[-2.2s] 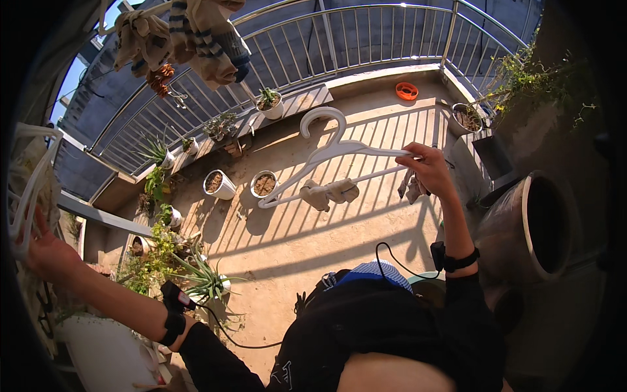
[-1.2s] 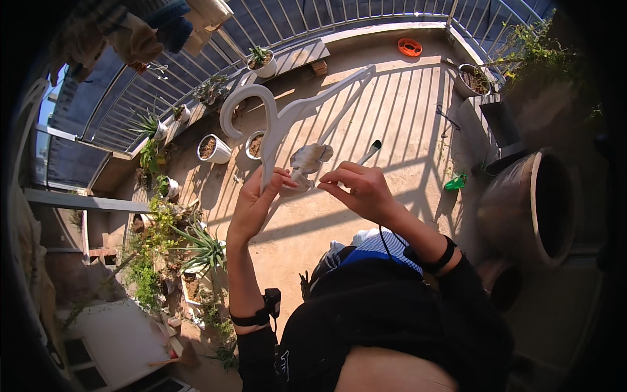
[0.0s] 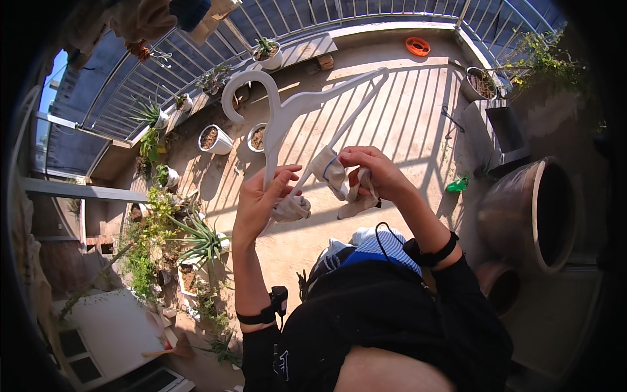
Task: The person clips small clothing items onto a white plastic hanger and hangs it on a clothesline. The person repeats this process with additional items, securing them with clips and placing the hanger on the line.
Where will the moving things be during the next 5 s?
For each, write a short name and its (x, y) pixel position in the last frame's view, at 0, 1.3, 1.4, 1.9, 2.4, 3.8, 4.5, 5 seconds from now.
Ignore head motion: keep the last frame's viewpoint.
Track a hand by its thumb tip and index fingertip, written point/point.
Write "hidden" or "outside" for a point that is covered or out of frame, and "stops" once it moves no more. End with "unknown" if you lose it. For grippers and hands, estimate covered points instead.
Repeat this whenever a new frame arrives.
white plastic hanger: (289, 113) (291, 123) (291, 124) (294, 127) (292, 127) (246, 131) (272, 132) (261, 127)
small pale sock with dark trim: (292, 208) (307, 220) (307, 221) (304, 225) (305, 226) (304, 222) (297, 230) (292, 223)
small pale sock with blue stripe: (330, 171) (332, 188) (329, 186) (332, 196) (331, 197) (325, 189) (323, 205) (301, 194)
white sock with orange heel: (359, 201) hidden hidden hidden hidden (353, 214) hidden hidden
beige sock with blue lettering: (367, 186) hidden hidden (364, 206) (366, 210) (362, 214) (362, 209) (362, 206)
left hand: (287, 174)/(295, 168) (314, 199)/(305, 190) (313, 199)/(305, 191) (312, 208)/(308, 200) (318, 210)/(311, 202) (300, 205)/(294, 196) (286, 189)/(303, 195) (274, 182)/(294, 190)
right hand: (345, 159)/(341, 164) (330, 174)/(331, 171) (332, 174)/(332, 172) (344, 181)/(351, 178) (339, 181)/(343, 188) (351, 184)/(338, 178) (328, 210)/(327, 204) (341, 187)/(349, 178)

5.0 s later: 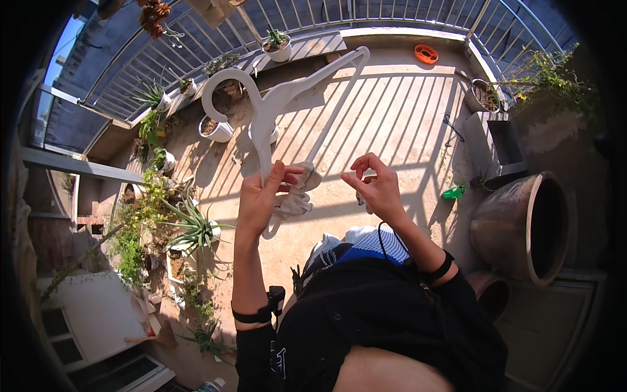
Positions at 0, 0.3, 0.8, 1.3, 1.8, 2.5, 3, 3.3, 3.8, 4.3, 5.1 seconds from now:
white plastic hanger: (271, 106) (279, 104) (274, 107) (284, 107) (290, 104) (280, 105) (277, 105) (280, 109) (282, 109) (297, 114) (298, 123)
small pale sock with blue stripe: (305, 176) (316, 176) (312, 176) (323, 173) (324, 157) (322, 157) (314, 166) (308, 174) (298, 175) (307, 168) (303, 175)
white sock with orange heel: hidden hidden hidden hidden hidden hidden hidden hidden (360, 186) (337, 187) (324, 192)
beige sock with blue lettering: (363, 196) hidden hidden hidden hidden hidden hidden hidden (378, 188) (349, 209) (350, 221)
left hand: (279, 161)/(298, 173) (283, 159)/(300, 172) (282, 161)/(301, 173) (285, 163)/(301, 168) (291, 158)/(297, 154) (288, 157)/(297, 155) (282, 159)/(292, 162) (284, 162)/(295, 163) (280, 162)/(289, 163) (316, 190)/(315, 176) (314, 194)/(311, 188)
right hand: (344, 175)/(352, 167) (299, 205)/(301, 198) (317, 201)/(324, 197) (329, 157)/(331, 161) (300, 194)/(306, 190) (319, 189)/(325, 190) (317, 185)/(305, 161) (315, 189)/(297, 168) (382, 166)/(360, 142) (348, 192)/(316, 153) (328, 180)/(325, 194)

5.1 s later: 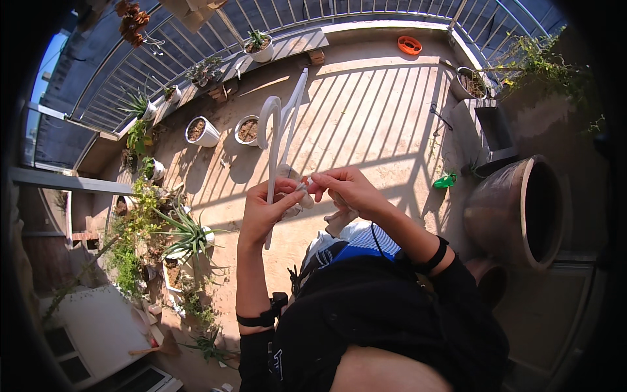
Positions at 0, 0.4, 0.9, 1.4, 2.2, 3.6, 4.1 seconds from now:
white plastic hanger: (281, 122) (276, 128) (291, 135) (260, 132) (296, 145) (277, 136) (292, 143)
white sock with orange heel: (312, 191) (326, 176) (316, 186) (327, 188) (318, 195) (308, 194) (319, 189)
beige sock with blue lettering: (340, 218) (346, 214) (353, 212) (359, 210) hidden (357, 213) (353, 197)
left hand: (301, 194)/(299, 187) (300, 191)/(299, 188) (310, 194)/(309, 193) (289, 186)/(290, 188) (311, 199)/(309, 197) (299, 192)/(308, 187) (307, 201)/(314, 193)
right hand: (315, 178)/(313, 192) (330, 185)/(326, 180) (327, 194)/(320, 191) (337, 184)/(336, 189) (325, 194)/(321, 193) (335, 193)/(333, 200) (347, 150)/(345, 154)

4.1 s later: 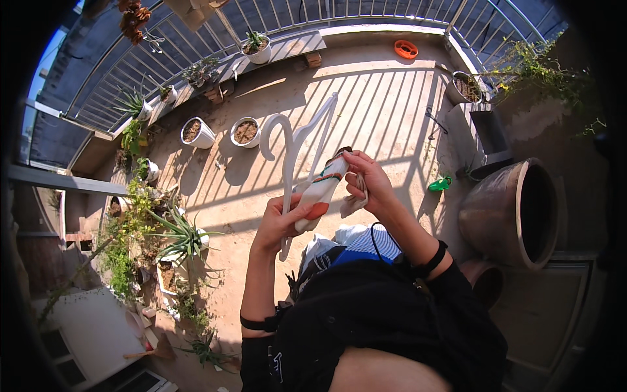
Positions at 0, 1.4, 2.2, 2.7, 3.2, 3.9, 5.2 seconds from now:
white plastic hanger: (295, 144) (261, 134) (270, 130) (274, 137) (281, 138) (278, 142) (274, 144)
small pale sock with dark trim: hidden (290, 218) (289, 218) (284, 223) (287, 226) (293, 231) (290, 234)
white sock with orange heel: (321, 191) (303, 178) (301, 173) (300, 181) (304, 175) (302, 182) (309, 189)
beige sock with blue lettering: (355, 199) (353, 204) (347, 210) (356, 211) hidden hidden (359, 217)
left hand: (310, 203)/(316, 195) (291, 188)/(280, 160) (299, 199)/(281, 159) (293, 205)/(281, 164) (314, 204)/(276, 156) (306, 209)/(275, 159) (306, 217)/(269, 163)
right hand: (349, 152)/(347, 156) (325, 180)/(329, 182) (323, 172)/(326, 179) (330, 190)/(330, 194) (319, 188)/(321, 183) (327, 206)/(325, 186) (346, 188)/(342, 188)

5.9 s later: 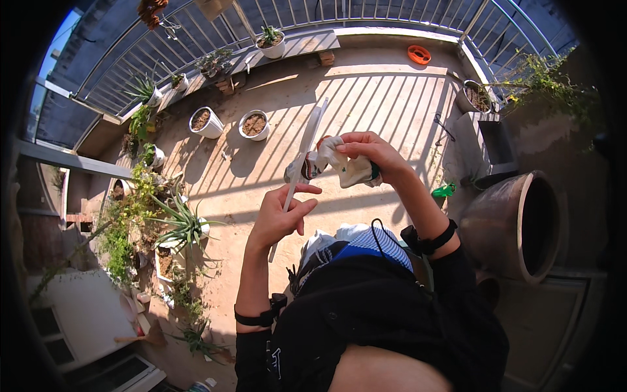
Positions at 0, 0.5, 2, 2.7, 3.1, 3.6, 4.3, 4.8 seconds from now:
white plastic hanger: (305, 149) (299, 150) (292, 137) (287, 136) (288, 134) (285, 131) (285, 134) (292, 138)
small pale sock with dark trim: (301, 228) (308, 233) (298, 220) (302, 219) (301, 218) (298, 215) (300, 213) (304, 217)
small pale sock with blue stripe: hidden (338, 183) (324, 173) (316, 193) (315, 194) (313, 190) hidden hidden
white sock with orange heel: (341, 162) (350, 149) (345, 149) (344, 145) (343, 148) (317, 165) stops
beige sock with blue lettering: (373, 176) hidden hidden hidden hidden (360, 171) (328, 173) (328, 182)
left hand: (315, 203)/(316, 192) (297, 193)/(314, 211) (290, 184)/(307, 202) (288, 181)/(306, 198) (287, 181)/(306, 199) (288, 178)/(307, 188) (310, 186)/(308, 182) (311, 182)/(313, 181)
right hand: (342, 148)/(331, 148) (351, 139)/(335, 137) (326, 175)/(329, 170) (328, 174)/(338, 169) (342, 146)/(346, 144) (362, 151)/(352, 146) (351, 170)/(350, 165) (333, 179)/(328, 177)

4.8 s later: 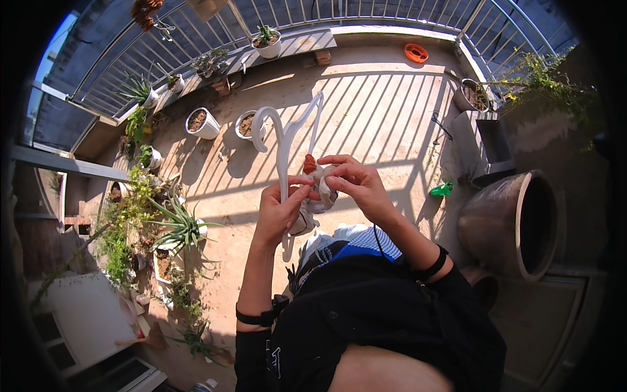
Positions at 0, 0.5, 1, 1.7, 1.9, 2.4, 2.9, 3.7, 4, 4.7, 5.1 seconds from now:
left hand: (307, 187)/(309, 185) (306, 187)/(305, 190) (304, 185)/(303, 186) (312, 192)/(310, 187) (315, 195)/(313, 188) (313, 195)/(310, 190) (314, 197)/(314, 188) (312, 197)/(311, 191) (319, 197)/(318, 191) (315, 190)/(316, 184) (313, 189)/(311, 186)
right hand: (329, 184)/(325, 182) (342, 183)/(343, 183) (357, 176)/(353, 183) (357, 192)/(356, 193) (345, 205)/(346, 207) (332, 191)/(335, 190) (335, 201)/(340, 200) (340, 189)/(341, 185) (334, 192)/(335, 191) (331, 185)/(331, 177) (335, 182)/(336, 176)

